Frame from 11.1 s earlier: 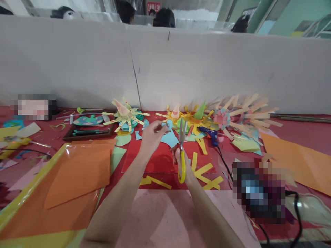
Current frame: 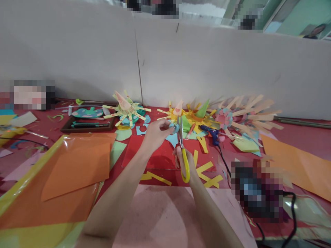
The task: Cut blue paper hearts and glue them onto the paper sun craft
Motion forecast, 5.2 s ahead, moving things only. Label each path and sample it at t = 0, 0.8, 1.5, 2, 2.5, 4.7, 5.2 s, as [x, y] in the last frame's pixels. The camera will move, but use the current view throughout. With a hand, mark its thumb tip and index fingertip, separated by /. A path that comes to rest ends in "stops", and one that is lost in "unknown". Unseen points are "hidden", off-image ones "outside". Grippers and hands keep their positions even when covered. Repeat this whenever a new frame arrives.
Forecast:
yellow-handled scissors: hidden [181, 147] [190, 145] [182, 147] [182, 147] hidden hidden

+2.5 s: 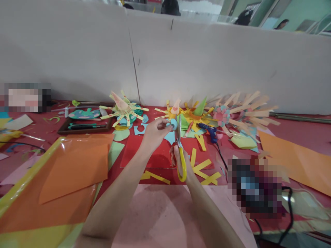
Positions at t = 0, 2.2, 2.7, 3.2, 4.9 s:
left hand: [173, 127]/[170, 126] [171, 127]/[169, 126] [170, 127]/[167, 125] [169, 125]/[166, 125] [145, 128]/[142, 126]

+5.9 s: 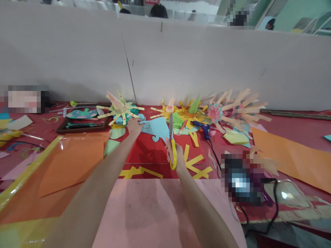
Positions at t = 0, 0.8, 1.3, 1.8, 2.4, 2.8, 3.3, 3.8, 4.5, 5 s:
yellow-handled scissors: [172, 140] [182, 135] [189, 138] [192, 138] [195, 138] [189, 137] [172, 139] [178, 139] [172, 140] [164, 145]
light blue paper sheet: [158, 127] [160, 126] [165, 135] [164, 134] [166, 128] [159, 121] [145, 110] [144, 109] [142, 108] [138, 108]
left hand: [144, 123]/[142, 122] [159, 123]/[157, 120] [167, 133]/[168, 131] [167, 139]/[165, 140] [171, 139]/[172, 135] [163, 125]/[158, 131] [157, 114]/[155, 112] unknown
right hand: [166, 138]/[168, 148] [169, 137]/[172, 141] [178, 137]/[180, 139] unknown

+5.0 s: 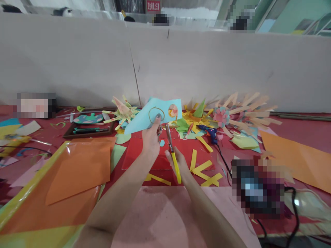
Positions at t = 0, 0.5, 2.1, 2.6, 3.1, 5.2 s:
yellow-handled scissors: [172, 151] [179, 147] [181, 147] stops
light blue paper sheet: [153, 116] [166, 122] [164, 126] [164, 125] stops
left hand: [161, 116]/[157, 121] [172, 124]/[171, 125] [173, 125]/[174, 130] unknown
right hand: [164, 151]/[169, 156] [172, 146]/[172, 154] [175, 147]/[173, 155] [175, 146]/[174, 156] [174, 147]/[174, 157] [177, 144]/[171, 154]

